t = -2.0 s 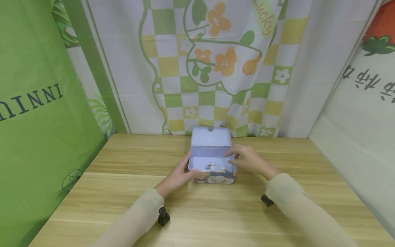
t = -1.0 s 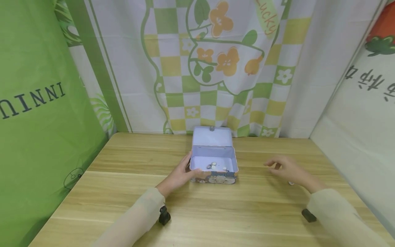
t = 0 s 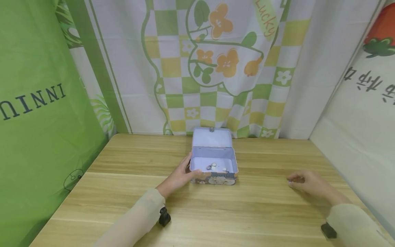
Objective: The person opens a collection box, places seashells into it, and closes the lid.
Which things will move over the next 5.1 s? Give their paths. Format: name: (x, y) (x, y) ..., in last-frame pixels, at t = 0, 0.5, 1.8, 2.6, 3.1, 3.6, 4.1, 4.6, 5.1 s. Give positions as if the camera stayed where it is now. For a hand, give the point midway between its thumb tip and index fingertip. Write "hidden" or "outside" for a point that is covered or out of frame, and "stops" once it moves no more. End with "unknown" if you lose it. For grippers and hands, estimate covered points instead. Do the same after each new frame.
small white seashell: (291, 184) (291, 184) (283, 172) (258, 162) (240, 158) (227, 158) (222, 160) (220, 161) (225, 169)
right hand: (288, 181) (288, 181) (282, 172) (258, 162) (241, 158) (229, 157) (224, 159) stops

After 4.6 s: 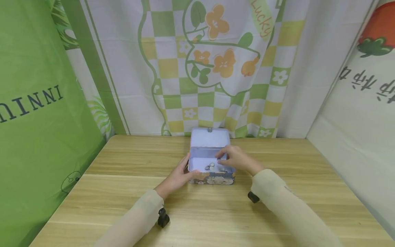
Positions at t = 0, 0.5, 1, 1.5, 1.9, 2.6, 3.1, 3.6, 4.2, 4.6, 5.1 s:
small white seashell: (218, 161) (223, 169) stops
left hand: (197, 159) (197, 160) (197, 160) (196, 157) (191, 149) (193, 141) (193, 140) (194, 139) (193, 138) (193, 139) (193, 133)
right hand: (220, 160) (221, 160) (228, 154) (234, 150) (235, 149) (235, 145) stops

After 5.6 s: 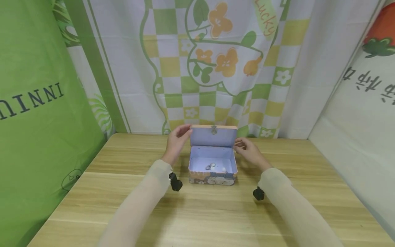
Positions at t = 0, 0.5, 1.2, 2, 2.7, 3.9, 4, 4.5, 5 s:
cartoon tin box with hinged lid: (213, 156) (213, 157) (213, 159) (213, 161) (213, 164) stops
left hand: (194, 128) (194, 130) (194, 134) (194, 141) (195, 151) (196, 167) stops
right hand: (236, 144) (237, 145) (228, 149) (216, 152) (216, 164) (215, 181) (215, 181) (215, 184) (213, 184)

